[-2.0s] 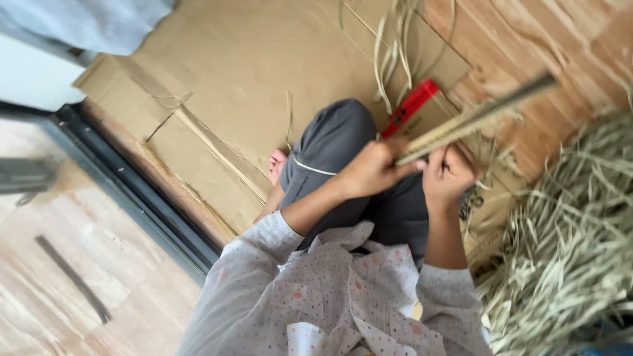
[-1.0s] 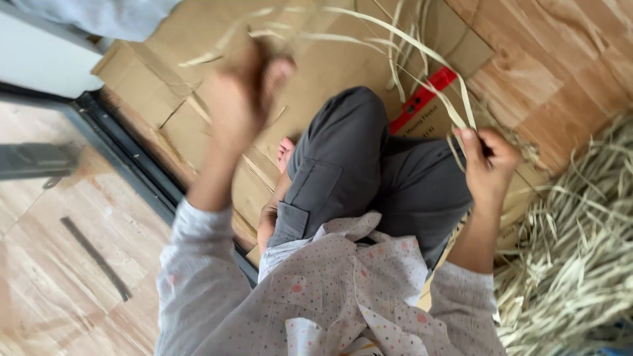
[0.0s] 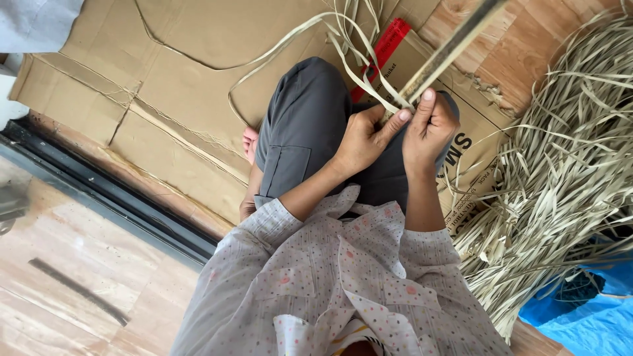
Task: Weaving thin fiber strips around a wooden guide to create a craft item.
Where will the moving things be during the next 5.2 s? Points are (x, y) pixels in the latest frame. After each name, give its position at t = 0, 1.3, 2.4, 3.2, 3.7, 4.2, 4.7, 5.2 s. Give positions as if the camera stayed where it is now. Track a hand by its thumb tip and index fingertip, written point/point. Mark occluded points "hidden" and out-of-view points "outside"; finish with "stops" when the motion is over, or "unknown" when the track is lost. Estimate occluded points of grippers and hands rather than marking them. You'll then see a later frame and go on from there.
flat bamboo stick: (415, 89) (382, 96) (419, 107) (312, 69) (400, 90) (412, 103) (403, 105) (345, 103)
small bunch of thin pale fiber strips: (374, 84) (376, 95) (390, 99) (347, 88) (354, 100) (371, 105) (373, 121) (369, 124)
left hand: (409, 115)/(385, 138) (398, 131)/(380, 127) (406, 127)/(392, 155) (300, 61)/(310, 105) (404, 106)/(397, 130) (404, 117)/(391, 153) (387, 124)/(375, 156) (333, 110)/(326, 147)
right hand: (432, 88)/(416, 112) (433, 94)/(412, 123) (447, 87)/(442, 118) (486, 95)/(472, 117) (409, 90)/(409, 120) (446, 82)/(436, 111) (502, 90)/(492, 109) (522, 108)/(509, 120)

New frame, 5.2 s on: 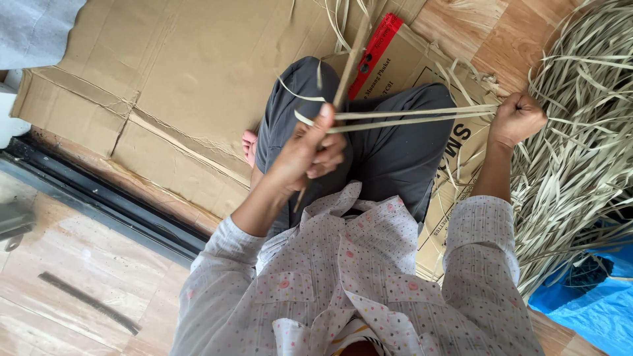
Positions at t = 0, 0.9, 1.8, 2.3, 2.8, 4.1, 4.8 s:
flat bamboo stick: (338, 101) (379, 81) (386, 75) (398, 85) (406, 97) (376, 103) (271, 16)
small bunch of thin pale fiber strips: (366, 121) (372, 80) (345, 82) (355, 86) (361, 96) (370, 55) (365, 36)
left hand: (326, 109)/(322, 146) (396, 102)/(391, 96) (387, 100)/(377, 118) (392, 98)/(378, 136) (393, 107)/(379, 148) (374, 124)/(380, 123) outside/(285, 28)
right hand: (522, 97)/(509, 110) (437, 66)/(423, 102) (420, 60)/(410, 99) (411, 71)/(398, 102) (453, 69)/(438, 103) (475, 48)/(466, 81) (504, 52)/(487, 82)

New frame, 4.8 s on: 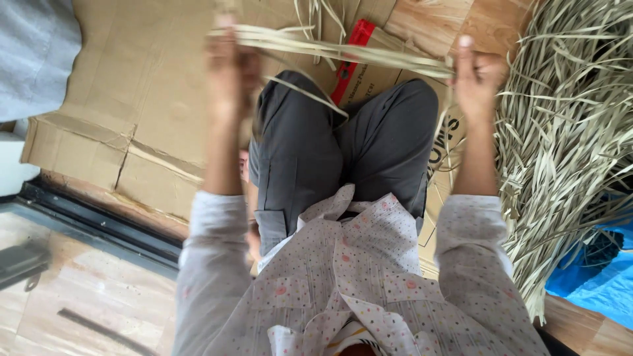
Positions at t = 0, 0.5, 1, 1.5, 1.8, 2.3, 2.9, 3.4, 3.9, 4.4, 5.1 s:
flat bamboo stick: (233, 44) (312, 115) (371, 91) (381, 93) (378, 96) (381, 100) (391, 108) (395, 115) (376, 118) (325, 118) (99, 121)
small bunch of thin pale fiber strips: (326, 49) (319, 77) (322, 88) (324, 89) (323, 100) (327, 99) (332, 119) (335, 121) (345, 130) (338, 137) (255, 97)
left hand: (226, 29)/(249, 53) (316, 124)/(317, 137) (374, 107)/(373, 110) (385, 114)/(384, 110) (382, 113)/(382, 119) (385, 117)/(377, 138) (390, 123)/(386, 151) (387, 132)/(387, 170) (369, 130)/(367, 168) (316, 131)/(311, 163) (67, 94)/(93, 140)
right hand: (463, 44)/(454, 73) (407, 58)/(408, 91) (398, 75)/(386, 103) (410, 77)/(397, 111) (401, 78)/(392, 110) (396, 89)/(400, 118) (405, 90)/(407, 122) (444, 79)/(434, 114) (463, 72)/(452, 102) (469, 76)/(465, 105) (496, 72)/(481, 95)

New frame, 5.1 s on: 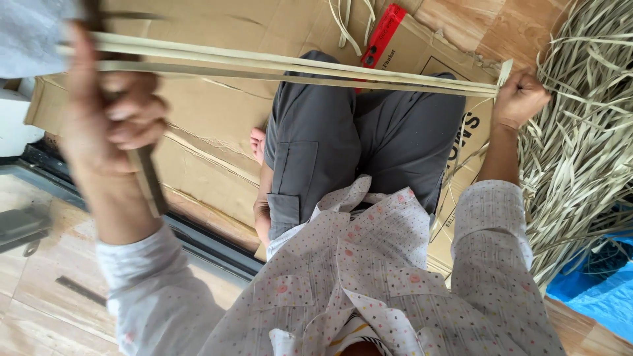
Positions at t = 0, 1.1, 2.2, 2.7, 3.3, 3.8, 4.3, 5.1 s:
flat bamboo stick: (111, 74) (402, 74) (368, 76) (285, 60) (406, 75) (385, 76) (288, 64) (341, 28)
small bunch of thin pale fiber strips: (277, 66) (336, 77) (350, 86) (333, 65) (367, 70) (360, 86) (355, 77) (361, 53)
left hand: (77, 37)/(103, 94) (404, 82)/(400, 123) (358, 86)/(353, 130) (274, 61)/(286, 100) (416, 88)/(407, 107) (375, 80)/(371, 120) (278, 56)/(285, 95) (344, 33)/(341, 32)
right hand: (530, 69)/(509, 91) (412, 60)/(409, 92) (495, 22)/(482, 58) (532, 55)/(513, 74) (437, 46)/(429, 83) (482, 54)/(470, 90) (561, 53)/(540, 79) (434, 42)/(430, 81)

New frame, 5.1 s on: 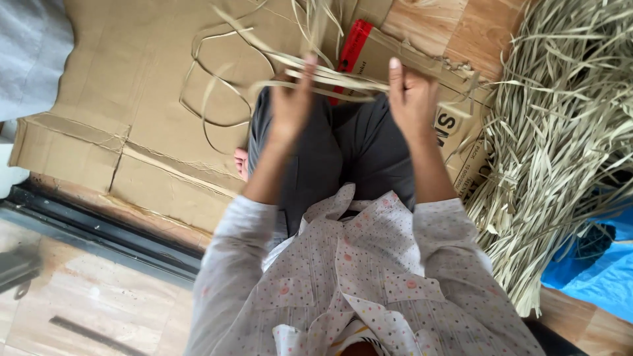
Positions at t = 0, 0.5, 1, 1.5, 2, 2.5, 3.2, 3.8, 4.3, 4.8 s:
flat bamboo stick: (310, 59) (160, 30) (80, 107) (361, 90) (403, 117) (397, 131) (318, 117) (381, 93) (321, 106) (387, 85)
small bunch of thin pale fiber strips: (331, 79) (280, 79) (317, 100) (325, 93) (351, 103) (360, 119) (320, 85) (326, 97) (358, 110) (339, 88)
left hand: (312, 63)/(311, 62) (189, 33)/(165, 56) (99, 90)/(73, 122) (360, 101)/(358, 132) (405, 131)/(386, 141) (383, 144)/(373, 172) (317, 119)/(319, 142) (379, 103)/(385, 113) (312, 104)/(325, 140) (397, 95)/(388, 116)
right hand: (396, 62)/(400, 97) (467, 77)/(449, 76) (392, 99)/(385, 97) (375, 102)/(374, 107) (434, 87)/(417, 88) (513, 67)/(497, 85) (430, 47)/(419, 62) (397, 60)/(387, 86) (525, 61)/(506, 79) (405, 65)/(399, 88)

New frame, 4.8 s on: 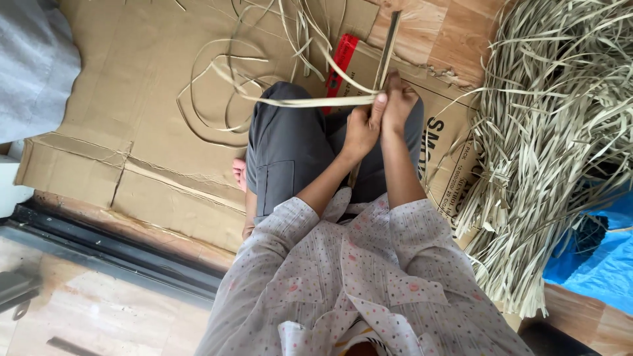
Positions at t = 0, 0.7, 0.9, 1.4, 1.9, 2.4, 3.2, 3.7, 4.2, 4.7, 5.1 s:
flat bamboo stick: (377, 91) (382, 100) (386, 109) (357, 122) (337, 93) (378, 101) (392, 120) (325, 117) (338, 88) (340, 88) (353, 90)
small bunch of thin pale fiber strips: (331, 97) (335, 98) (349, 99) (365, 138) (346, 59) (342, 112) (358, 112) (360, 132) (335, 110) (331, 92) (340, 88)
left hand: (387, 100)/(380, 121) (378, 103)/(378, 132) (377, 110)/(380, 145) (347, 126)/(345, 162) (343, 108)/(335, 113) (394, 114)/(379, 113) (386, 116)/(378, 155) (317, 116)/(311, 153) (331, 95)/(337, 129) (340, 88)/(339, 118) (361, 107)/(339, 117)
right hand: (393, 72)/(389, 94) (398, 73)/(391, 94) (418, 63)/(406, 87) (482, 56)/(472, 75) (444, 65)/(440, 73) (413, 75)/(404, 92) (426, 70)/(422, 99) (527, 92)/(517, 108) (393, 135)/(371, 143) (367, 118)/(380, 85) (361, 114)/(354, 131)

